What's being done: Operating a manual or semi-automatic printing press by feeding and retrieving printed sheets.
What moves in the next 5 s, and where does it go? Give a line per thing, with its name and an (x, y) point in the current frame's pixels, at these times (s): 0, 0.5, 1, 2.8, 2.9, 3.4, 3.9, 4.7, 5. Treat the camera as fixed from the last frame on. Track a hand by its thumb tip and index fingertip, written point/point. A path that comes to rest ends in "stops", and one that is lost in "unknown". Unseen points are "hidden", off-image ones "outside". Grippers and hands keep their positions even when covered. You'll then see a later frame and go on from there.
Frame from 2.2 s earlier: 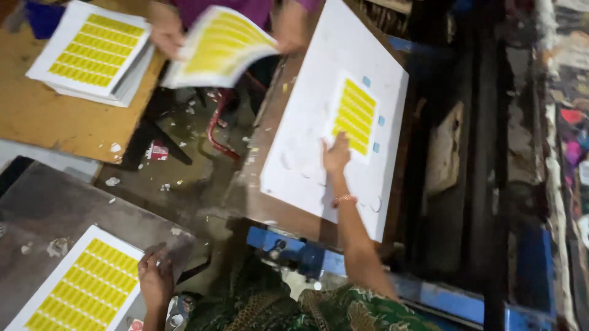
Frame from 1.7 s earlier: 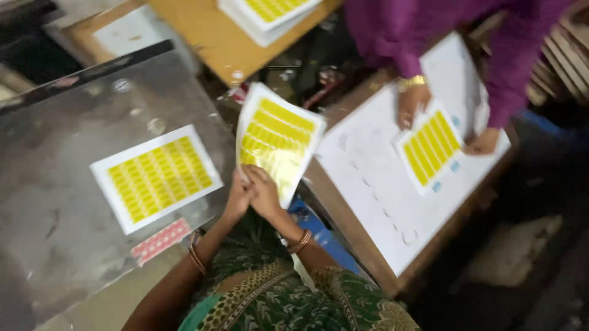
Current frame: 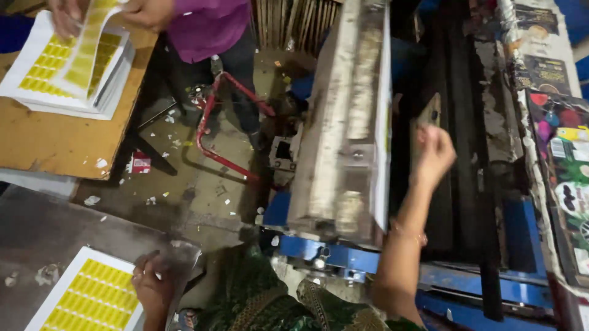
yellow label sheet: hidden (190, 186) (134, 283) (80, 329) (80, 329) (80, 329) hidden hidden hidden
yellow label sheet: (90, 41) (90, 41) (90, 41) (316, 139) (243, 143) (144, 270) (78, 327) outside outside
left hand: (167, 265)/(160, 255) (192, 265)/(183, 255) (74, 311)/(74, 308) (173, 279)/(167, 268) (176, 277)/(170, 266) (98, 294)/(103, 295) outside (145, 276)/(137, 265) (152, 279)/(140, 271)
right hand: (427, 130)/(416, 133) (234, 235)/(225, 203) (91, 318)/(73, 302) (282, 172)/(300, 151) (243, 211)/(249, 179) (114, 318)/(93, 309) (147, 303)/(127, 277) (283, 205)/(283, 208) (384, 135)/(383, 133)

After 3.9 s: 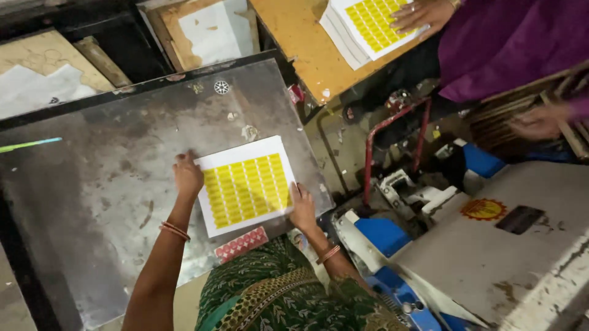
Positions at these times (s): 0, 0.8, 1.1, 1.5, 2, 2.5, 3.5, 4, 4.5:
yellow label sheet: (392, 15) (392, 15) (392, 15) (434, 160) (475, 195) (359, 149) (230, 166) (197, 178) (197, 178)
yellow label sheet: (379, 20) (379, 20) (379, 20) (379, 20) (379, 20) (379, 20) (379, 20) (358, 149) (271, 177)
left hand: (196, 165)/(188, 153) (298, 193)/(300, 182) (302, 201)/(300, 187) (314, 207)/(315, 194) (296, 200)/(296, 187) (333, 188)/(331, 160) (252, 155)/(249, 144) (312, 199)/(316, 192) (232, 166)/(230, 170)
right hand: (284, 212)/(290, 183) (441, 245)/(437, 246) outside (386, 208)/(413, 190) (470, 153)/(486, 158) (342, 177)/(362, 156) outside (373, 209)/(388, 189) (267, 210)/(267, 188)

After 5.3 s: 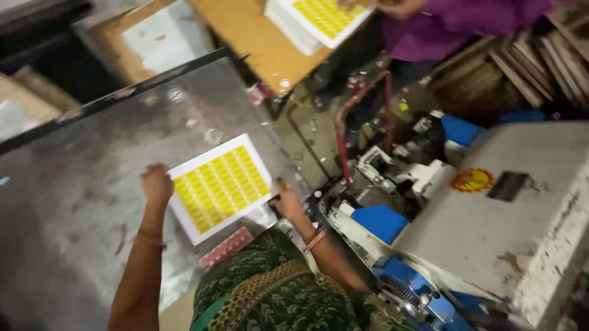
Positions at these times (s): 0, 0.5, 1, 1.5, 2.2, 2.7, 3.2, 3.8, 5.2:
yellow label sheet: (221, 188) (198, 185) (198, 185) (198, 185) hidden hidden hidden hidden hidden
yellow label sheet: hidden hidden (431, 147) (283, 166) (220, 188) (199, 186) (199, 186) (199, 186) hidden
yellow label sheet: (327, 13) (327, 13) (327, 13) (327, 13) hidden hidden (489, 185) (299, 143) (171, 181)
left hand: (169, 176)/(167, 167) (274, 196)/(273, 183) (282, 209)/(281, 197) (239, 180)/(238, 183) (168, 177)/(169, 170) (266, 190)/(266, 177) (296, 195)/(298, 185) (294, 188)/(280, 171) (260, 190)/(257, 177)
right hand: (271, 203)/(275, 180) (508, 229)/(491, 231) (398, 181)/(423, 167) (257, 208)/(251, 190) (265, 203)/(268, 179) (348, 213)/(345, 214) (493, 202)/(495, 198) (293, 190)/(290, 176) (368, 210)/(366, 212)

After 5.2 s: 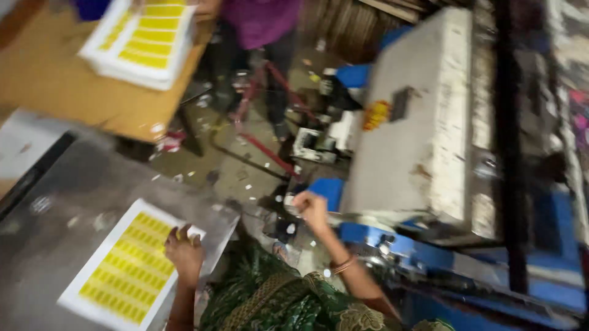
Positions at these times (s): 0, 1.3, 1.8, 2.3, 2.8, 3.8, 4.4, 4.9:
yellow label sheet: hidden (170, 237) (166, 254) (127, 271) (127, 271) (127, 271) hidden hidden
yellow label sheet: (152, 34) (152, 34) hidden hidden hidden (163, 241) (149, 262) (123, 269)
left hand: (194, 235)/(185, 226) (124, 266)/(123, 269) (103, 273)/(97, 265) (176, 242)/(167, 231) (214, 227)/(204, 216) (108, 261)/(98, 254) (97, 280)/(91, 272) (169, 244)/(160, 232)
right hand: (299, 199)/(298, 202) (174, 275)/(160, 260) (201, 249)/(192, 222) (257, 238)/(252, 234) (477, 134)/(463, 135) (159, 277)/(143, 259) (199, 247)/(190, 224) (273, 205)/(272, 205)

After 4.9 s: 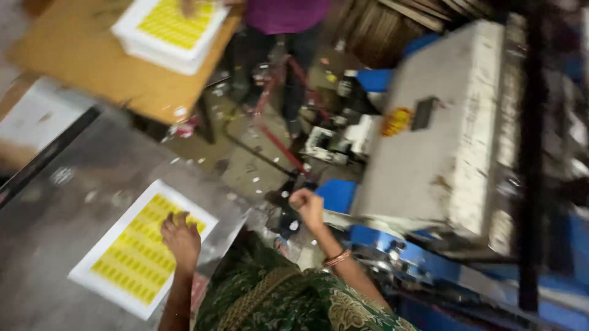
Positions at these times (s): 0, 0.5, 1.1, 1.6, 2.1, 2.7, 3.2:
yellow label sheet: hidden (432, 122) (243, 161) (147, 258) (151, 250) (135, 249) (135, 249)
yellow label sheet: (175, 20) (175, 20) (175, 20) hidden hidden hidden (364, 127)
left hand: (192, 225)/(184, 213) (233, 214)/(232, 206) (250, 210)/(228, 194) (99, 265)/(88, 265) (97, 262)/(94, 253) (179, 227)/(169, 218) (215, 220)/(211, 212)
right hand: (297, 197)/(296, 197) (428, 129)/(428, 129) (242, 205)/(233, 193) (195, 260)/(179, 237) (207, 246)/(201, 217) (409, 167)/(398, 172) (327, 154)/(348, 135)

